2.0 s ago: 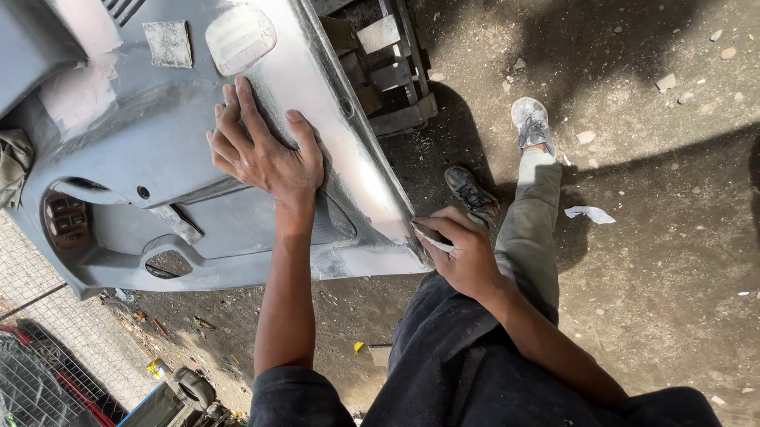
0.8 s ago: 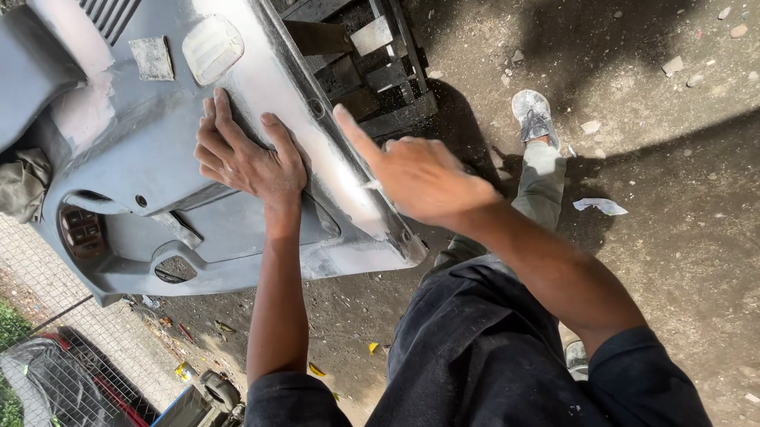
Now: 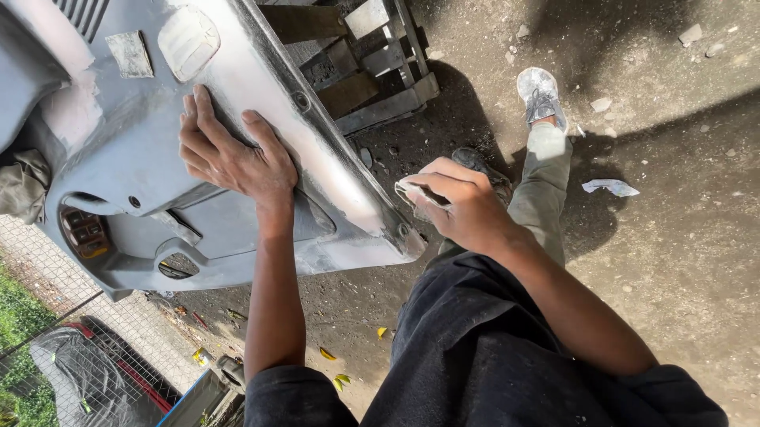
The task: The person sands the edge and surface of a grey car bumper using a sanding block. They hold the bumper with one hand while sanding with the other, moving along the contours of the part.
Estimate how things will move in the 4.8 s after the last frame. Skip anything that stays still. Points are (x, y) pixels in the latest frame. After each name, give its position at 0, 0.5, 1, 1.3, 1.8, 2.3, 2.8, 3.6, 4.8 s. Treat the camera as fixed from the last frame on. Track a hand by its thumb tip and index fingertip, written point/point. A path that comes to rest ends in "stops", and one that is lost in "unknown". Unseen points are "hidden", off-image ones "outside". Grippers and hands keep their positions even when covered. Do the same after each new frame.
folded piece of sandpaper: (420, 195) (381, 199) (410, 245) (415, 247) (403, 183) (418, 226) (431, 203) (395, 245) (421, 227)
grey plastic car panel: (184, 157) (184, 157) (184, 157) (184, 157) (184, 157) (184, 157) (184, 157) (184, 157) (293, 192)
left hand: (249, 115)/(201, 93) (263, 112)/(208, 91) (273, 107)/(216, 86) (274, 105)/(213, 87) (291, 104)/(236, 86) (286, 89)/(235, 73) (287, 84)/(239, 63) (368, 232)/(386, 207) (367, 255)/(385, 219)
right hand: (415, 207)/(408, 189) (378, 213)/(372, 190) (404, 231)/(389, 219) (412, 227)/(392, 219) (399, 176)/(394, 163) (402, 225)/(409, 212) (411, 206)/(421, 194) (404, 270)/(392, 250) (402, 230)/(413, 215)

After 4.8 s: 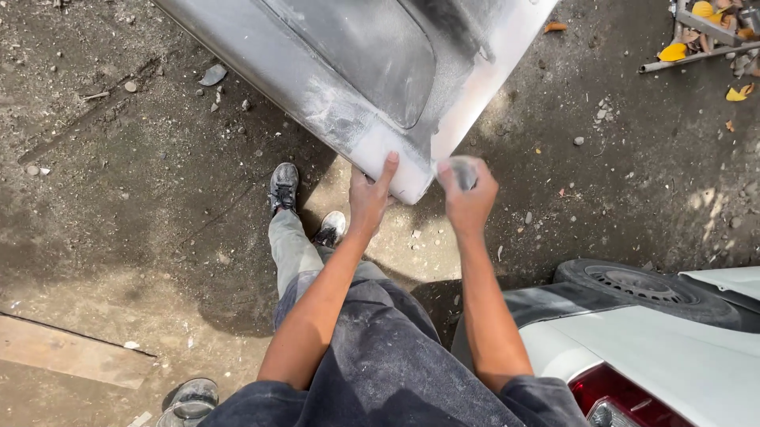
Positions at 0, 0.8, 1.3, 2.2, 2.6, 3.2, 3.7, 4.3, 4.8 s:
folded piece of sandpaper: (460, 174) (476, 148) (470, 162) (456, 179) (465, 162) (459, 167) (465, 163) (451, 196) (447, 197)
left hand: (393, 154)/(376, 144) (394, 157)/(376, 150) (396, 154)/(376, 145) (395, 147)/(377, 147) (400, 151)/(378, 147) (402, 152)/(381, 148) (406, 150)/(381, 150) stops
right hand: (443, 165)/(448, 163) (458, 136)/(462, 139) (453, 146)/(456, 153) (439, 166)/(443, 170) (447, 146)/(454, 150) (441, 155)/(450, 154) (448, 151)/(455, 151) (433, 183)/(441, 182) (430, 186)/(440, 186)

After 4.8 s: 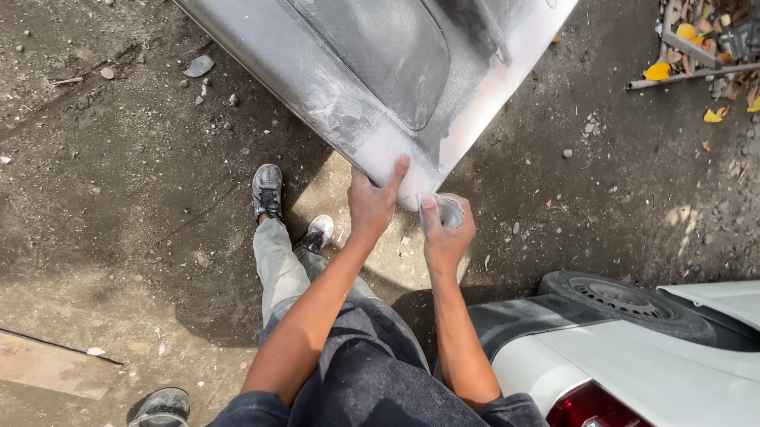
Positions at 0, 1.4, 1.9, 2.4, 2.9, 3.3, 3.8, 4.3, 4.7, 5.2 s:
folded piece of sandpaper: (443, 210) (488, 137) (463, 162) (485, 121) (472, 137) (502, 91) (471, 165) (505, 116) (465, 142) (481, 132)
grey plastic car panel: (370, 30) (364, 17) outside outside outside outside outside outside outside outside
right hand: (426, 198)/(435, 198) (473, 121)/(476, 126) (442, 152)/(454, 159) (466, 105)/(480, 114) (454, 129)/(466, 139) (487, 79)/(500, 87) (464, 139)/(473, 147) (481, 112)/(490, 121) (446, 134)/(460, 142) (460, 129)/(471, 119)

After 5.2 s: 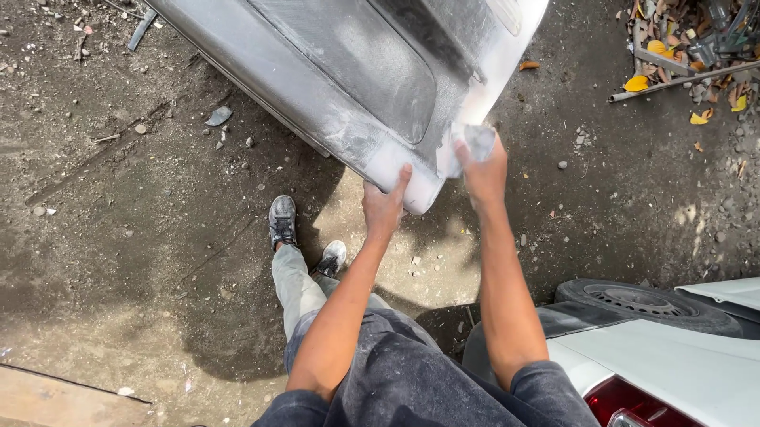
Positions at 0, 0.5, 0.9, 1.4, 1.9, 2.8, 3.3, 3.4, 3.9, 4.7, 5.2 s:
folded piece of sandpaper: (474, 141) (468, 158) (483, 123) (462, 172) (493, 121) (458, 173) (471, 127) (446, 173) (473, 119) (439, 172) (513, 139)
grey plastic car panel: (350, 30) (365, 27) (370, 38) (364, 20) outside outside outside outside outside (343, 3) (352, 0)
right hand: (455, 140)/(464, 131) (458, 145)/(474, 142) (465, 129)/(476, 126) (455, 153)/(466, 150) (480, 115)/(488, 112) (449, 163)/(458, 161) (480, 149)/(472, 115) (455, 180)/(441, 151) (473, 159)/(463, 119) (444, 187)/(432, 161) (504, 131)/(507, 113)

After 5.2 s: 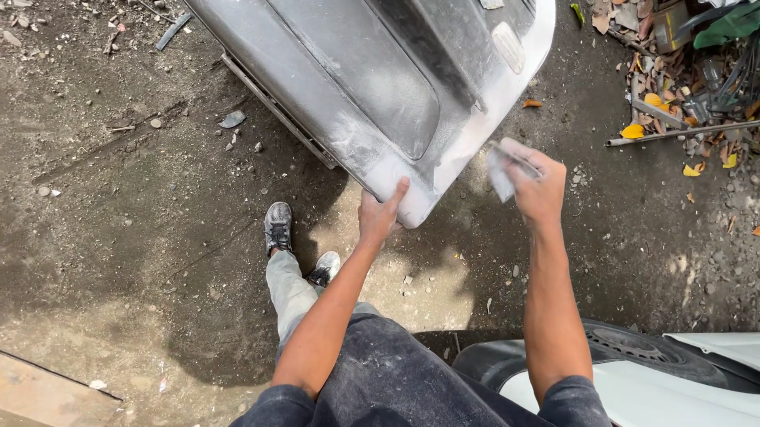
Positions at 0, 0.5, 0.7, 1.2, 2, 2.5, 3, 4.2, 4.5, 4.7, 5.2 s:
folded piece of sandpaper: (507, 168) (477, 159) (472, 157) (447, 182) (468, 154) (436, 183) (457, 153) (439, 162) (436, 172) (458, 138) (459, 178)
grey plastic car panel: (366, 36) (367, 40) (363, 33) (360, 27) outside outside outside outside outside outside outside
left hand: (405, 183)/(381, 184) (409, 181)/(385, 188) (405, 182)/(382, 186) (407, 181)/(381, 186) (397, 193)/(382, 193) (396, 188)/(375, 183) (396, 180)/(380, 182) (389, 181)/(374, 185) (390, 184)/(375, 183) (388, 185)/(373, 186) (386, 182)/(366, 181)
right hand: (499, 161)/(502, 145) (477, 178)/(466, 146) (481, 177)/(462, 143) (438, 212)/(438, 178) (455, 182)/(462, 145) (434, 214)/(429, 175) (449, 193)/(450, 145) (439, 200)/(439, 157) (435, 212)/(434, 170) (446, 179)/(457, 138) (461, 175)/(461, 169)

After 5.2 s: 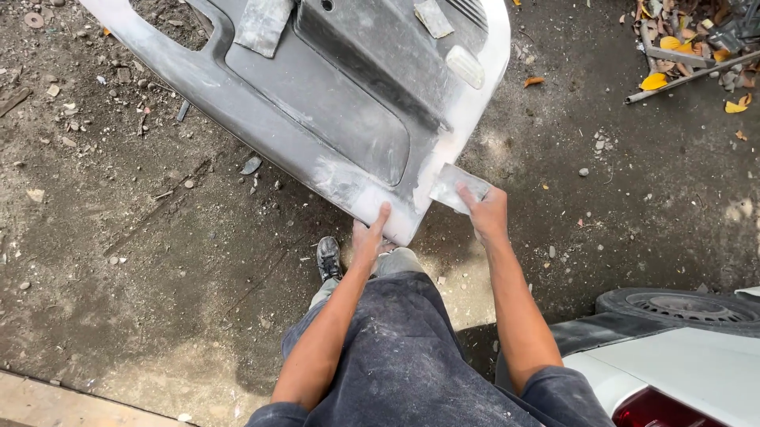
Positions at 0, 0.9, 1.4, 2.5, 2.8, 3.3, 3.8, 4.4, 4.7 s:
folded piece of sandpaper: (458, 189) (443, 190) (487, 175) (444, 197) (436, 198) (440, 184) (450, 177) (445, 187) (443, 194)
grey plastic car panel: (311, 50) (312, 58) (308, 64) (322, 73) (324, 74) (329, 85) (323, 78) (321, 69) (311, 66)
right hand: (458, 186)/(460, 179) (440, 181)/(448, 181) (498, 171)/(495, 165) (436, 187)/(444, 189) (425, 190)/(436, 195) (430, 177)/(439, 180) (438, 171)/(453, 179) (432, 178)/(446, 182) (431, 186)/(443, 190)

